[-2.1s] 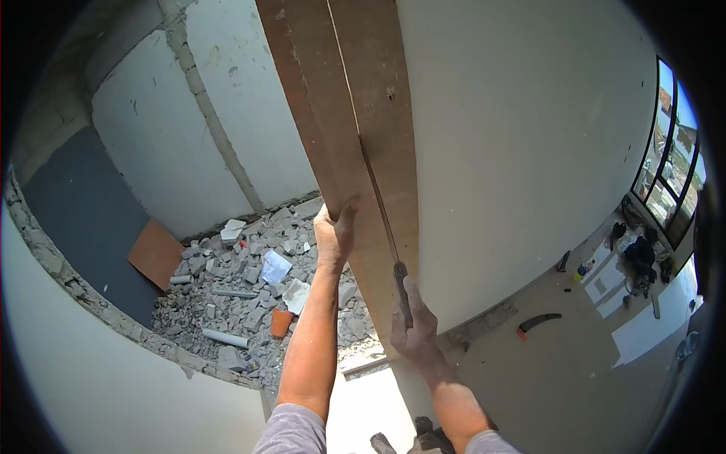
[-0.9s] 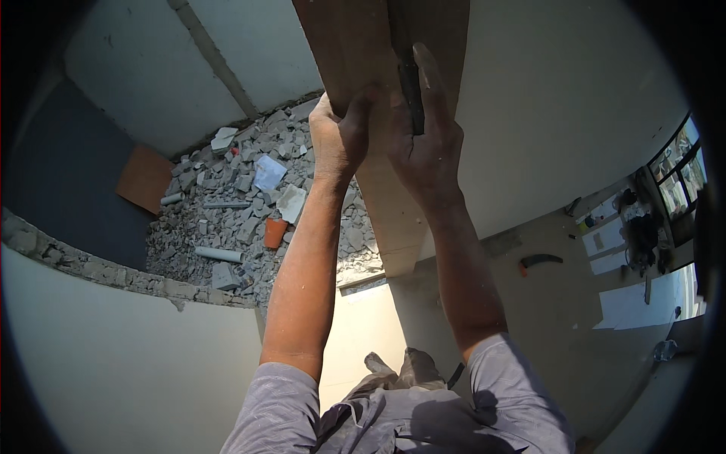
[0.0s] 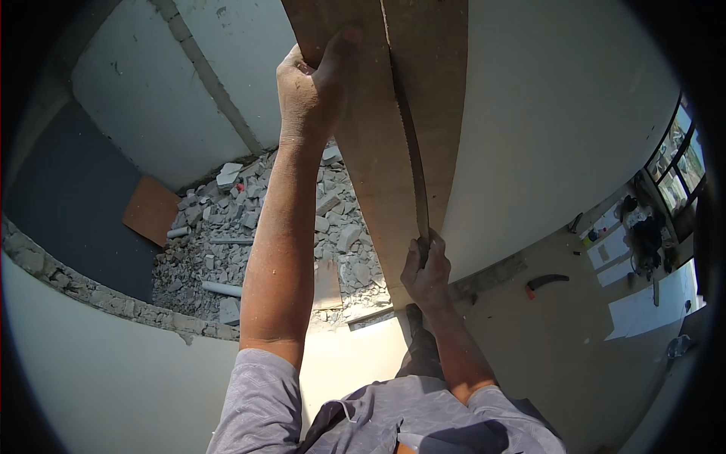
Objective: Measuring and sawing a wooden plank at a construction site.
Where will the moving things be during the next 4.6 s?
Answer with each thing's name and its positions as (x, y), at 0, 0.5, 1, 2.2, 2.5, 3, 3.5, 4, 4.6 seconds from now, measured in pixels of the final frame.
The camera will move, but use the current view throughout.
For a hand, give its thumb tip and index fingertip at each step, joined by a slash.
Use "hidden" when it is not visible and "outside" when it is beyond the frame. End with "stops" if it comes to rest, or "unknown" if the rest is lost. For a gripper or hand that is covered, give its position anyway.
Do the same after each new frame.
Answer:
long plywood plank: (383, 102) (388, 115) (386, 126) (384, 142) (368, 140) (370, 140) (379, 135) (373, 131) (383, 150)
curved hand saw with orange handle: (417, 182) (423, 188) (418, 195) (417, 202) (402, 129) (402, 138) (411, 140) (406, 147) (409, 179)
left hand: (357, 37)/(351, 41) (353, 13)/outside (348, 20)/(345, 17) (351, 7)/(348, 9) (349, 20)/(341, 18) (345, 9)/(333, 4) (355, 29)/(350, 25) (344, 23)/(337, 12) (370, 14)/outside
right hand: (411, 247)/(422, 233) (416, 244)/(427, 234) (414, 246)/(424, 239) (416, 251)/(423, 252) (395, 155)/(413, 157) (394, 172)/(409, 176) (403, 169)/(416, 169) (397, 181)/(414, 183) (403, 217)/(411, 221)

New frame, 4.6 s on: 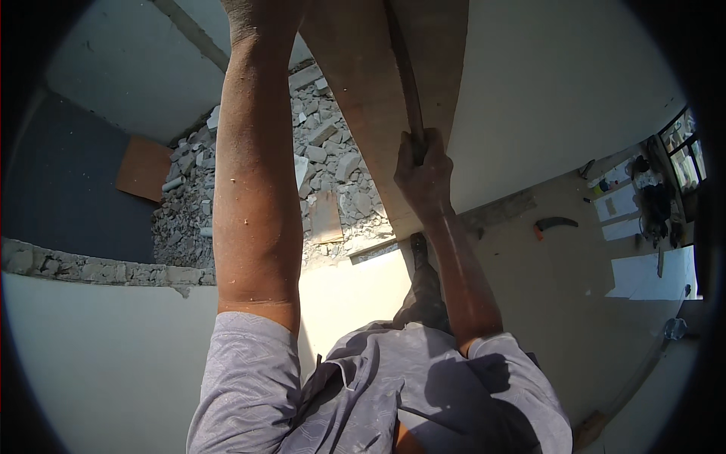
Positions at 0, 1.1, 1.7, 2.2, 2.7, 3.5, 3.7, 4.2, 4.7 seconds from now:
long plywood plank: (380, 68) (390, 172) (390, 172) (390, 172) (390, 172) (400, 129) (413, 119) (401, 101) (400, 125)
curved hand saw with orange handle: (411, 96) (451, 183) (440, 135) (432, 152) (429, 159) (433, 144) (449, 166) (432, 142) (422, 149)
right hand: (404, 139)/(414, 144) (437, 175)/(441, 182) (435, 181)/(439, 186) (420, 179)/(426, 185) (413, 169)/(422, 170) (430, 181)/(439, 149) (446, 190)/(468, 174) (428, 177)/(444, 156) (418, 170)/(433, 154)

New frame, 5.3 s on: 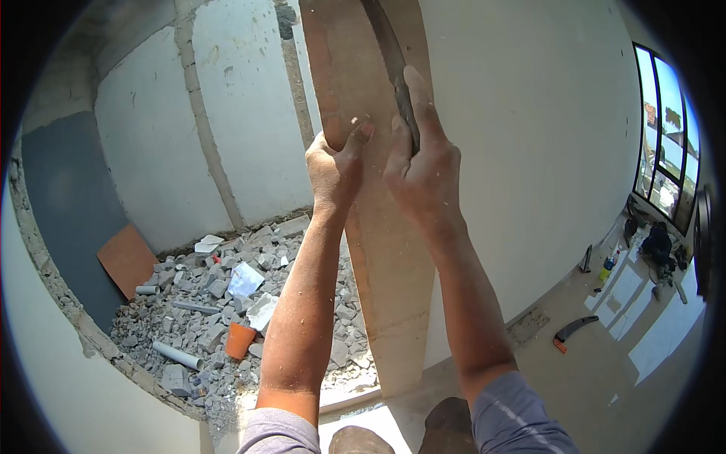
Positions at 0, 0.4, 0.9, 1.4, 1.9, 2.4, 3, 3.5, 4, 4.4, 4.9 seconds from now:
long plywood plank: (369, 91) (362, 100) (363, 107) (368, 95) (360, 76) (375, 100) (369, 107) (385, 104) (382, 102) (381, 105) (381, 114)
curved hand saw with orange handle: (397, 74) (381, 84) (394, 129) (395, 64) (384, 40) (399, 105) (405, 176) (407, 96) (402, 99) (401, 103) (400, 128)
right hand: (403, 122)/(408, 77) (384, 124)/(395, 77) (403, 178)/(415, 133) (401, 108)/(402, 65) (389, 74)/(389, 41) (404, 145)/(412, 104) (409, 226)/(424, 187) (412, 138)/(416, 89) (406, 147)/(413, 103) (407, 144)/(414, 99) (402, 169)/(418, 121)

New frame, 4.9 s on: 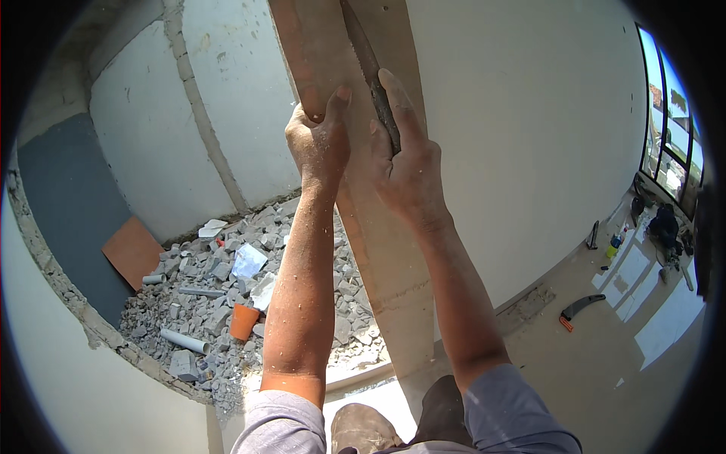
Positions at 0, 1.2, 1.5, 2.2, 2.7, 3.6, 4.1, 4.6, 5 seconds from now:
long plywood plank: (354, 74) (361, 93) (358, 98) (352, 88) (366, 119) (364, 121) (359, 108) (328, 41) (339, 44)
curved hand saw with orange handle: (374, 85) (384, 113) (375, 89) (393, 186) (391, 140) (383, 147) (421, 291) (515, 435) outside
left hand: (343, 85)/(333, 90) (346, 82)/(334, 87) (342, 82)/(332, 87) (339, 89)/(326, 93) (348, 81)/(337, 87) (345, 81)/(331, 89) (344, 97)/(331, 103) (354, 141)/(340, 144) (313, 33)/(240, 59)
right hand: (380, 127)/(392, 77) (393, 163)/(400, 115) (386, 131)/(382, 84) (403, 240)/(415, 199) (396, 181)/(403, 134) (387, 177)/(396, 138) (434, 368)/(445, 349) outside outside

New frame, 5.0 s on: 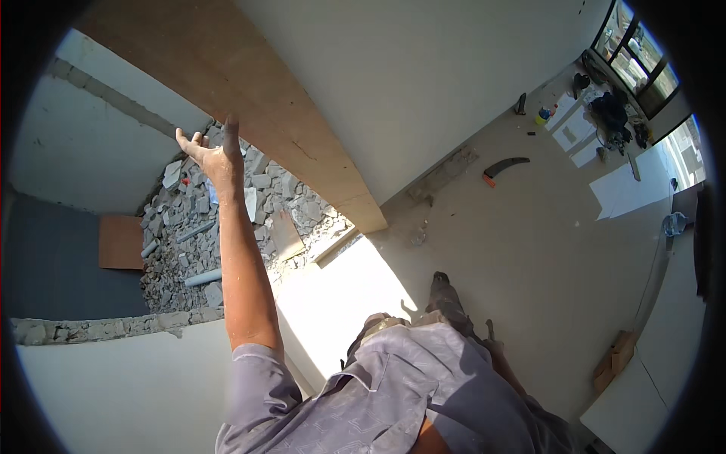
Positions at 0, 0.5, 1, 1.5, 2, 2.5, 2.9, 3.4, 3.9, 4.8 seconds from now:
long plywood plank: (250, 96) (250, 115) (255, 157) (253, 170) (243, 159) (256, 107) (280, 45) (283, 55) (174, 206) (108, 349)
curved hand saw with orange handle: (491, 333) (498, 270) (493, 225) (503, 209) (493, 218) (466, 210) (480, 215) (468, 221) (433, 215) (377, 232)
left hand: (234, 117)/(179, 134) (208, 70)/(141, 88) (191, 115)/(139, 130) (172, 124)/(126, 152) (170, 128)/(133, 141) unknown
right hand: (483, 341)/(485, 343) (501, 280)/(502, 286) (496, 235)/(495, 237) (507, 213)/(504, 215) (499, 220)/(495, 219) (473, 208)/(472, 203) (487, 210)/(487, 209) (468, 216)/(468, 214) (438, 211)/(438, 214) (374, 234)/(380, 232)

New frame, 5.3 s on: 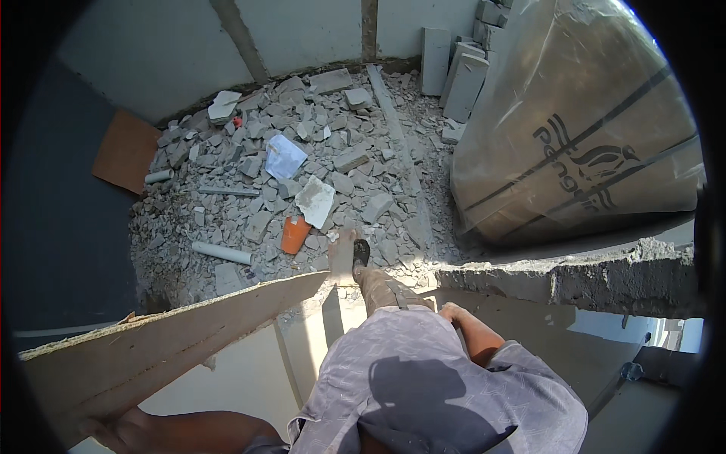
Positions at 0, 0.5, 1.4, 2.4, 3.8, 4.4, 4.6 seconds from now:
long plywood plank: (136, 358) (108, 192) (217, 45) outside (444, 29) (427, 34) (425, 37)
curved hand saw with orange handle: (449, 268) (420, 204) (413, 216) (448, 111) (499, 96) (520, 64) (511, 41)
right hand: (442, 330)/(438, 324) (426, 209)/(426, 206) (417, 216)/(419, 221) (449, 112)/(454, 117) (494, 93)/(501, 100) (506, 65)/(517, 66) (498, 48)/(508, 44)

